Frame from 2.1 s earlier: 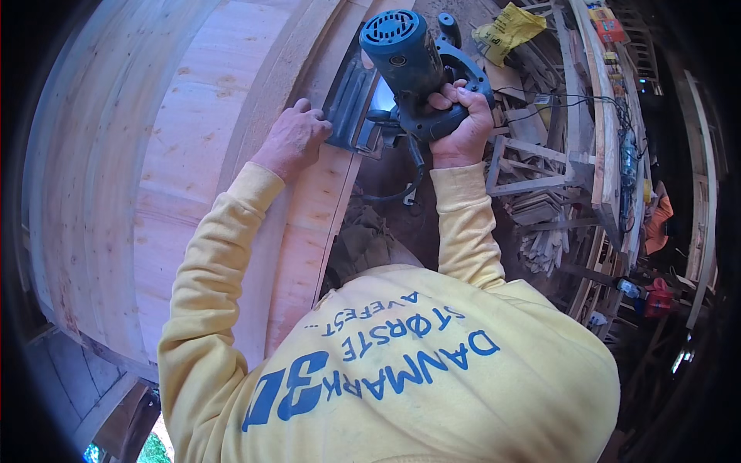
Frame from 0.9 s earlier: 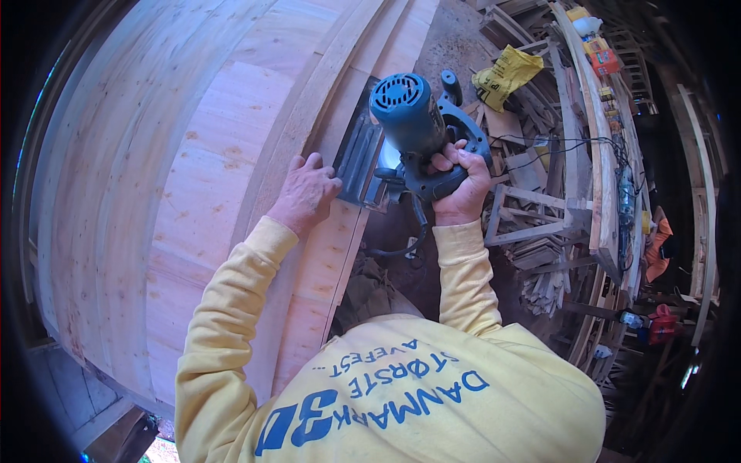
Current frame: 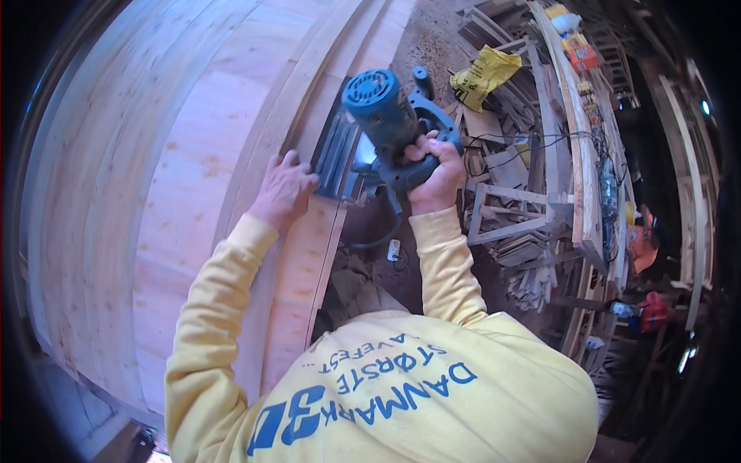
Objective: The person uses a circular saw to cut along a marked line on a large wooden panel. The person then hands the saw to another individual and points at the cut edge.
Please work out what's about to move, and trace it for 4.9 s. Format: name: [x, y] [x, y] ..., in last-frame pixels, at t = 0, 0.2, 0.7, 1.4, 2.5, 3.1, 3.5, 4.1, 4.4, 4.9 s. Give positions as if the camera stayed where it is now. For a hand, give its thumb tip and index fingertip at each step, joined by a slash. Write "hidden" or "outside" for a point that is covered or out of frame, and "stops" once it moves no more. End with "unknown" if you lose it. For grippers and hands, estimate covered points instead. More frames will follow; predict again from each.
teal circular saw: [387, 137] [391, 135] [390, 125] [393, 116] [398, 102] [395, 101] [395, 100] [396, 91] [397, 85] [400, 80]
left hand: [303, 187]/[307, 187] [306, 185]/[311, 184] [307, 179]/[315, 178] [311, 169]/[318, 167] [317, 152]/[320, 152] [318, 150]/[321, 150] [319, 148]/[321, 148] [324, 142]/[325, 138] [324, 135]/[325, 132] [325, 127]/[328, 125]
right hand: [432, 138]/[431, 131] [440, 135]/[439, 129] [444, 129]/[442, 122] [445, 118]/[444, 112] [446, 105]/[444, 101] [444, 105]/[443, 98] [442, 101]/[440, 95] [445, 93]/[443, 87] [445, 87]/[444, 82] [447, 81]/[446, 77]

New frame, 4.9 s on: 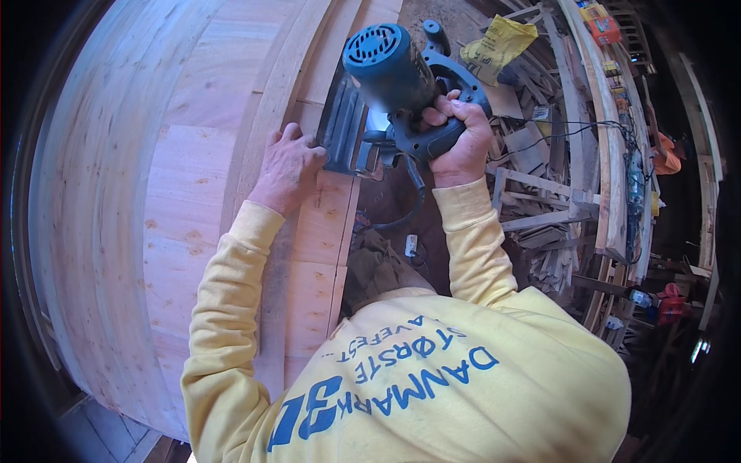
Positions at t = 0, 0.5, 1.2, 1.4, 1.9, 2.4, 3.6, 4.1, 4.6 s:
teal circular saw: [396, 100] [396, 96] [396, 87] [396, 84] [398, 74] [399, 65] [402, 52] [403, 45] [405, 38]
left hand: [312, 164]/[315, 162] [314, 158]/[315, 157] [317, 148]/[320, 148] [317, 146]/[319, 145] [320, 138]/[321, 137] [322, 130]/[324, 128] [328, 112]/[328, 111] [329, 104]/[330, 103] [329, 97]/[332, 96]
right hand: [459, 101]/[456, 92] [457, 92]/[455, 86] [462, 85]/[459, 79] [462, 81]/[459, 76] [463, 72]/[460, 67] [462, 64]/[459, 59] [461, 49]/[459, 44] [462, 42]/[459, 37] [461, 35]/[460, 31]

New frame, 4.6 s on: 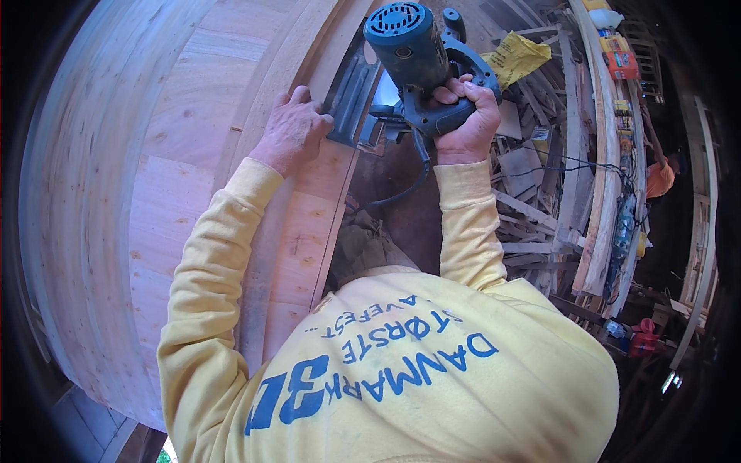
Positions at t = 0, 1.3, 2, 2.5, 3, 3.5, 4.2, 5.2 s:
teal circular saw: [405, 75] [412, 60] [419, 50] [423, 48] [422, 40] [422, 35] [426, 29] [428, 19]
left hand: [315, 130]/[318, 128] [322, 112]/[327, 110] [327, 102]/[330, 103] [330, 96]/[333, 96] [333, 89]/[335, 89] [332, 89]/[332, 89] [337, 78]/[339, 78] [343, 65]/[345, 66]
right hand: [470, 82]/[469, 75] [475, 64]/[473, 59] [474, 56]/[473, 51] [473, 51]/[471, 46] [475, 44]/[474, 39] [476, 44]/[475, 41] [479, 35]/[476, 31] [480, 24]/[478, 21]

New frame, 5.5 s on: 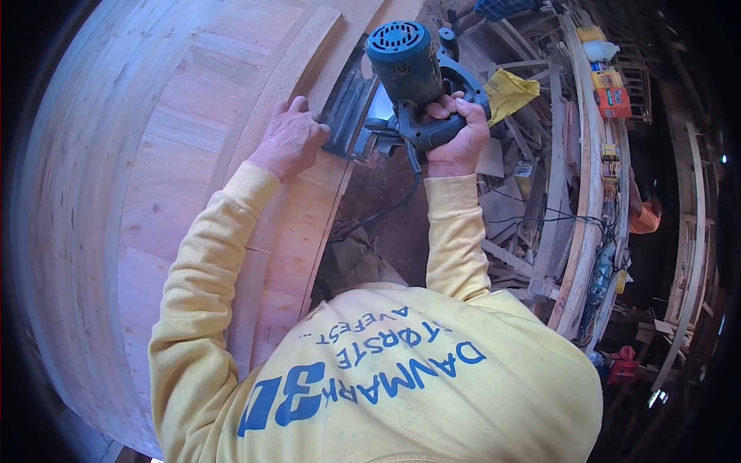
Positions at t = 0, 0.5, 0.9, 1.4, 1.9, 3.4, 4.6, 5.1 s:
teal circular saw: [404, 90] [408, 82] [410, 76] [412, 72] [414, 64] [417, 51] [423, 40] [425, 34]
left hand: [310, 140]/[314, 141] [315, 131]/[318, 131] [319, 123]/[322, 123] [321, 117]/[325, 117] [323, 111]/[326, 111] [330, 92]/[334, 93] [338, 79]/[341, 80] [341, 75]/[344, 75]
right hand: [463, 99]/[460, 94] [465, 89]/[463, 83] [465, 83]/[463, 78] unknown

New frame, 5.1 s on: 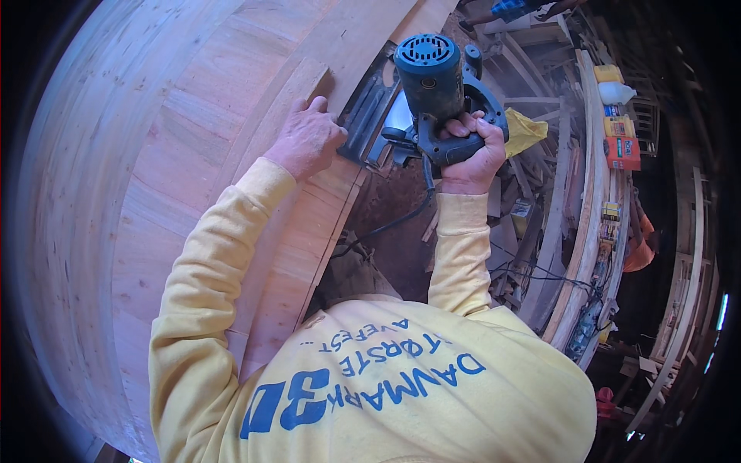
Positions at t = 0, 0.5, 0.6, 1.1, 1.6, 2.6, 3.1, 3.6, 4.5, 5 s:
teal circular saw: [425, 103] [428, 96] [428, 94] [433, 89] [435, 84] [437, 80] [440, 68] [442, 63] [446, 54] [448, 50]
left hand: [326, 143]/[329, 143] [330, 134]/[334, 134] [331, 133]/[335, 133] [334, 127]/[338, 128] [338, 119]/[341, 121] [346, 110]/[345, 113] [349, 101]/[350, 103] [350, 96]/[352, 97] [358, 83]/[359, 85] [362, 77]/[362, 80]
right hand: [484, 119]/[481, 113] [486, 110]/[483, 105] [487, 109]/[484, 103] [488, 107]/[484, 99] [490, 99]/[486, 93] [482, 90]/[482, 85] [489, 81]/[488, 76] [493, 74]/[490, 71] [495, 64]/[493, 62] [496, 60]/[494, 57]

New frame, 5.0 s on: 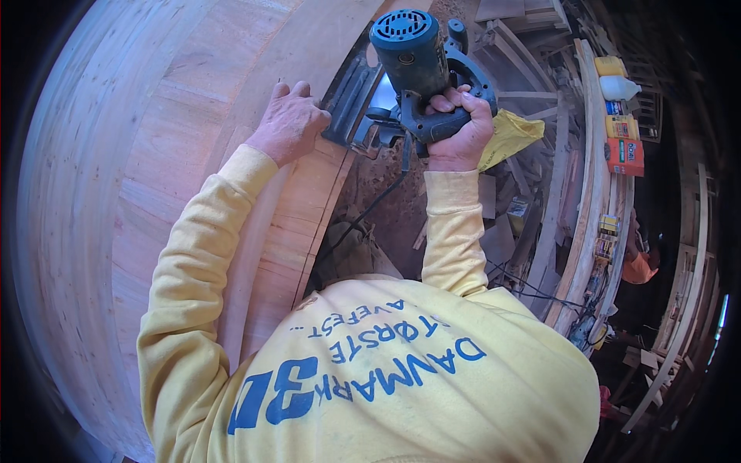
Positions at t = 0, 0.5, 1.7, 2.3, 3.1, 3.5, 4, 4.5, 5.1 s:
teal circular saw: [408, 81] [411, 76] [418, 63] [420, 56] [422, 54] [426, 43] [429, 38] [432, 34] [435, 29]
left hand: [312, 124]/[312, 127] [313, 118]/[316, 121] [323, 104]/[324, 107] [325, 99]/[326, 101] [328, 97]/[332, 97] [332, 86]/[336, 87] [338, 78]/[341, 80] [341, 71]/[344, 72] [345, 66]/[348, 66]
right hand: [468, 92]/[467, 86] [471, 86]/[468, 81] [476, 72]/[473, 67] [479, 69]/[475, 64] [481, 66]/[477, 61] [482, 56]/[479, 52] [484, 50]/[480, 46] [485, 43]/[482, 40] [487, 38]/[483, 34]

